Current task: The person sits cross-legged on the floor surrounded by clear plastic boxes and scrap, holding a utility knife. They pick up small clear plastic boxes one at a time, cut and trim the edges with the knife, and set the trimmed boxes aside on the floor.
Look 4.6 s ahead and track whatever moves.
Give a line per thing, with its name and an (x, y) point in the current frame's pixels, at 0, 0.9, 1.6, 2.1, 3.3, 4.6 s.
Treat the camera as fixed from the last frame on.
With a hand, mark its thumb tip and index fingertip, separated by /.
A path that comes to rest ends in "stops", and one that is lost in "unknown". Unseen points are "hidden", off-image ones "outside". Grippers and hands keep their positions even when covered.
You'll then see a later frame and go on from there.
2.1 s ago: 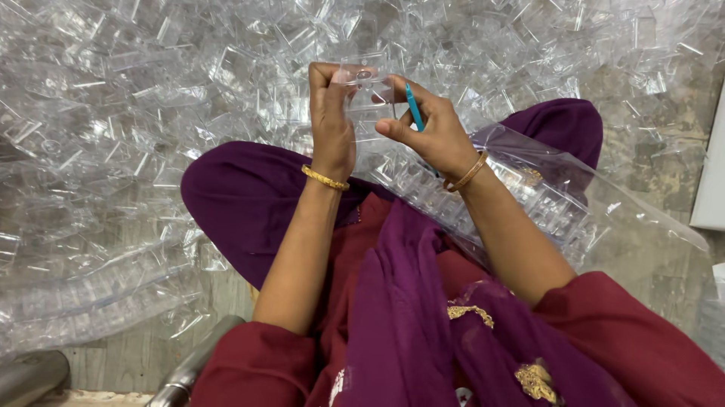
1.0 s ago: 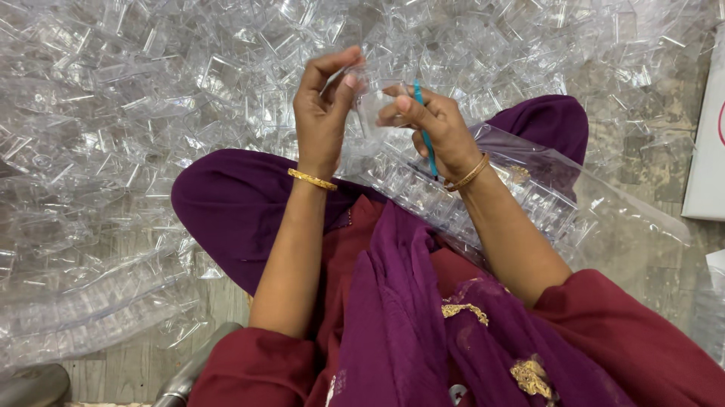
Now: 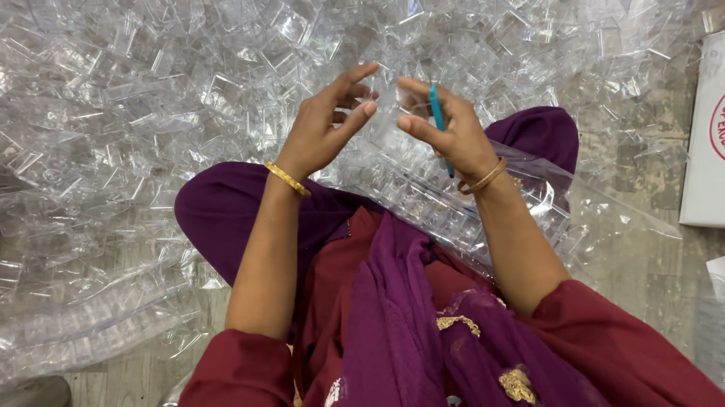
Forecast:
teal utility knife: (438, 120) (455, 105) (411, 79) (387, 93) (380, 61) (387, 45)
small clear plastic box: (387, 104) (394, 102) (358, 82) (276, 92) hidden hidden
left hand: (368, 108)/(365, 70) (352, 78)/(354, 80) (361, 114)/(331, 44) (299, 101)/(259, 65) (282, 88)/(269, 62) (277, 81)/(300, 47)
right hand: (404, 123)/(405, 81) (409, 134)/(419, 69) (377, 115)/(390, 36) (363, 105)/(359, 102) (358, 61)/(354, 64) (348, 41)/(326, 22)

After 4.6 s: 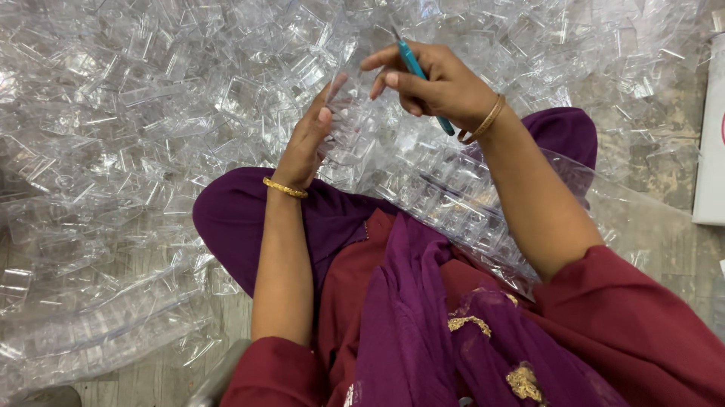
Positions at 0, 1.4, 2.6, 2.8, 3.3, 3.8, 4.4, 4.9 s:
teal utility knife: (421, 79) (456, 115) outside (440, 35) (422, 66) (422, 123) (422, 114) (426, 133)
stack of clear plastic boxes: (346, 133) (349, 120) (353, 133) (357, 134) (354, 154) (350, 157) (349, 162) (346, 161)
small clear plastic box: hidden hidden hidden (403, 51) (390, 84) hidden hidden hidden
left hand: (325, 109)/(339, 76) (337, 114)/(314, 57) (351, 113)/(337, 68) (354, 126)/(343, 75) (367, 140)/(362, 85) (364, 142)/(359, 88) (340, 126)/(375, 108) (337, 129)/(368, 100)
right hand: (389, 76)/(368, 59) (496, 39)/(445, 82) outside (427, 50)/(419, 26) (414, 87)/(404, 65) (396, 136)/(434, 143) (406, 154)/(439, 131) (410, 139)/(437, 147)

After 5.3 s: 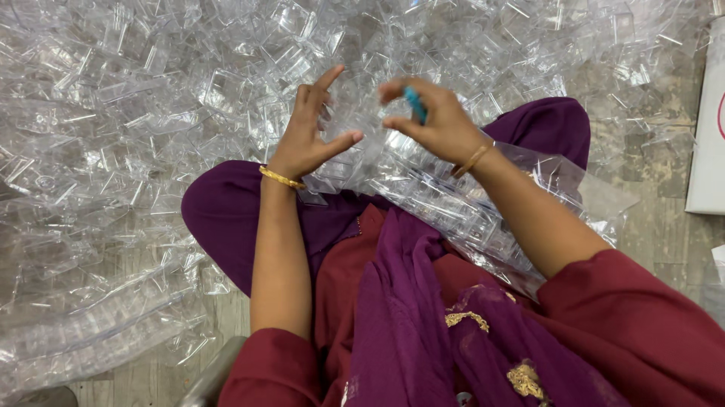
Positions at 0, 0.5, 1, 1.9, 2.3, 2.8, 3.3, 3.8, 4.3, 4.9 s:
teal utility knife: (416, 105) (418, 93) (410, 114) (449, 156) (422, 107) (410, 92) (500, 22) (478, 60) (449, 76) (425, 57)
stack of clear plastic boxes: (338, 153) (337, 149) (336, 147) (338, 147) (339, 147) (342, 140) (338, 143) (342, 141) (345, 143) (342, 130)
small clear plastic box: hidden hidden hidden hidden hidden hidden (455, 34) (430, 51) (387, 56) hidden
left hand: (361, 139)/(340, 69) (348, 119)/(341, 96) (349, 124)/(346, 78) (335, 101)/(336, 84) (347, 115)/(337, 87) (354, 90)/(342, 47) (349, 89)/(345, 60) (348, 91)/(351, 56) (352, 95)/(354, 57) (340, 86)/(330, 57)
right hand: (389, 122)/(390, 95) (412, 105)/(401, 92) (392, 126)/(415, 130) (411, 89)/(429, 126) (390, 108)/(390, 84) (391, 92)/(383, 90) (483, 36)/(475, 34) (471, 25)/(465, 42) (423, 56)/(412, 44) (400, 71)/(405, 54)

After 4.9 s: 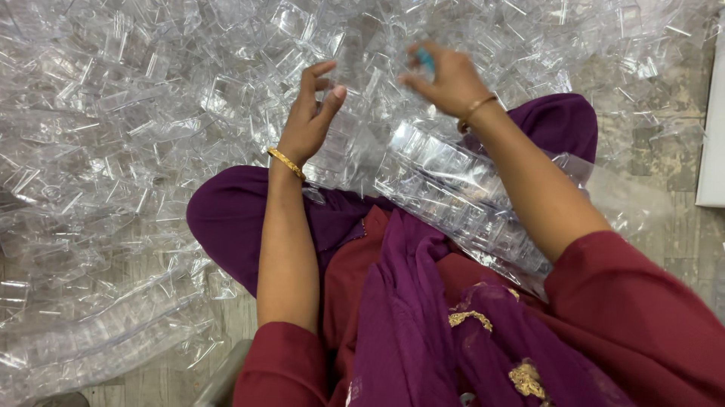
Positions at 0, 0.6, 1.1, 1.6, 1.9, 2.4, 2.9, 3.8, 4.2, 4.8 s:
teal utility knife: (426, 60) (433, 57) (445, 38) (487, 42) (442, 84) (436, 71) (435, 85) (635, 54) (583, 55) (515, 56)
stack of clear plastic boxes: (346, 133) (353, 115) (350, 120) (369, 119) (359, 122) (357, 116) (359, 122) (366, 132) (381, 143) (380, 143)
left hand: (343, 91)/(333, 62) (352, 92)/(346, 60) (344, 81)/(340, 53) (367, 95)/(366, 62) (367, 91)/(355, 44) (376, 85)/(362, 32) (391, 103)/(363, 57) (398, 101)/(368, 50) (400, 92)/(389, 90) (393, 59)/(392, 39)
right hand: (401, 74)/(406, 57) (397, 42)/(402, 67) (417, 9)/(421, 16) (458, 38)/(470, 19) (410, 74)/(404, 78) (431, 78)/(419, 80) (411, 101)/(447, 104) (602, 3)/outside unknown

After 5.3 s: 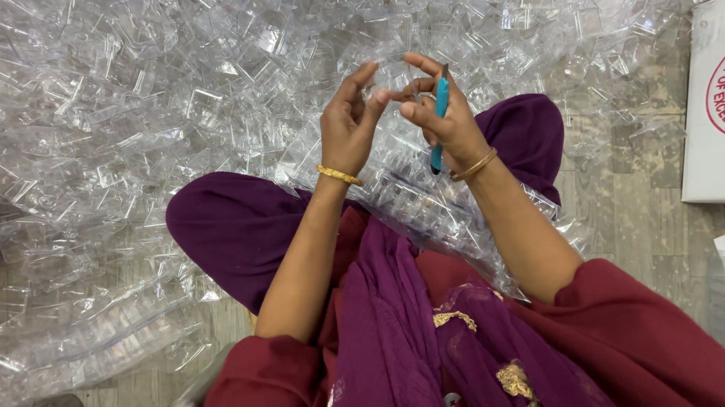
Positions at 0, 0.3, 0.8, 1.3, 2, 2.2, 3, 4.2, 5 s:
teal utility knife: (439, 116) (428, 113) (416, 124) (414, 128) (420, 125) (424, 121) (433, 112) (429, 124) (431, 119)
small clear plastic box: (394, 79) (389, 91) (383, 106) (384, 118) (378, 117) (376, 119) (378, 104) (375, 118) (367, 89)
left hand: (386, 95)/(374, 68) (360, 92)/(368, 75) (354, 93)/(358, 95) (358, 97)/(348, 98) (355, 102)/(345, 109) (350, 105)/(349, 113) (352, 109)/(354, 76) (334, 77)/(340, 78) (354, 97)/(340, 54)
right hand: (406, 111)/(414, 56) (372, 133)/(411, 67) (364, 146)/(401, 85) (365, 150)/(393, 89) (377, 142)/(396, 97) (382, 141)/(395, 97) (388, 137)/(405, 72) (380, 149)/(392, 89) (418, 105)/(408, 74)

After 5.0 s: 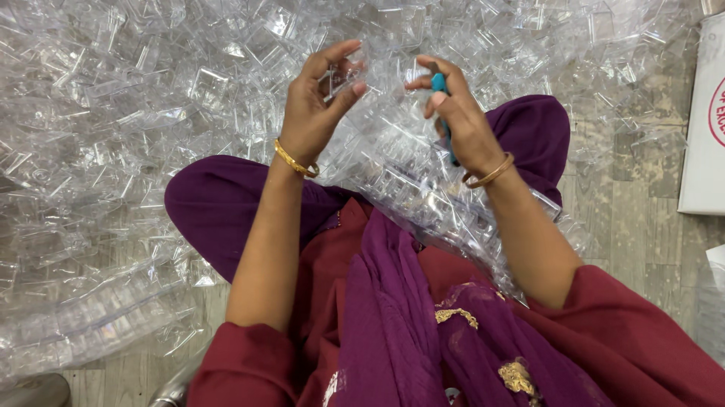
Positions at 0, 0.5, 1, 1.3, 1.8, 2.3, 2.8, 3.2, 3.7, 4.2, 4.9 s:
teal utility knife: (444, 113) (410, 107) (405, 124) (405, 112) (401, 126) (462, 89) (424, 57) (352, 63) (426, 11) (457, 70) (486, 64)
stack of clear plastic boxes: hidden hidden hidden hidden hidden hidden (355, 126) (341, 129) (350, 132) (373, 109) (365, 115)
small clear plastic box: (379, 79) (376, 90) (375, 96) (377, 99) (375, 97) (383, 37) hidden hidden hidden hidden hidden
left hand: (365, 87)/(353, 40) (374, 103)/(378, 52) (375, 104)/(377, 45) (381, 115)/(388, 51) (377, 110)/(382, 46) (382, 64)/outside (344, 160)/(327, 109) (366, 107)/(323, 36) (348, 85)/(339, 52) (372, 99)/(373, 55) (371, 75)/(365, 56)
right hand: (432, 97)/(422, 65) (382, 135)/(421, 124) (380, 134)/(415, 134) (380, 139)/(420, 131) (379, 134)/(412, 133) (432, 61)/(435, 31) (405, 56)/(398, 31) (347, 67)/(341, 46) (412, 25)/outside (432, 33)/(424, 25) (476, 38)/(470, 12)

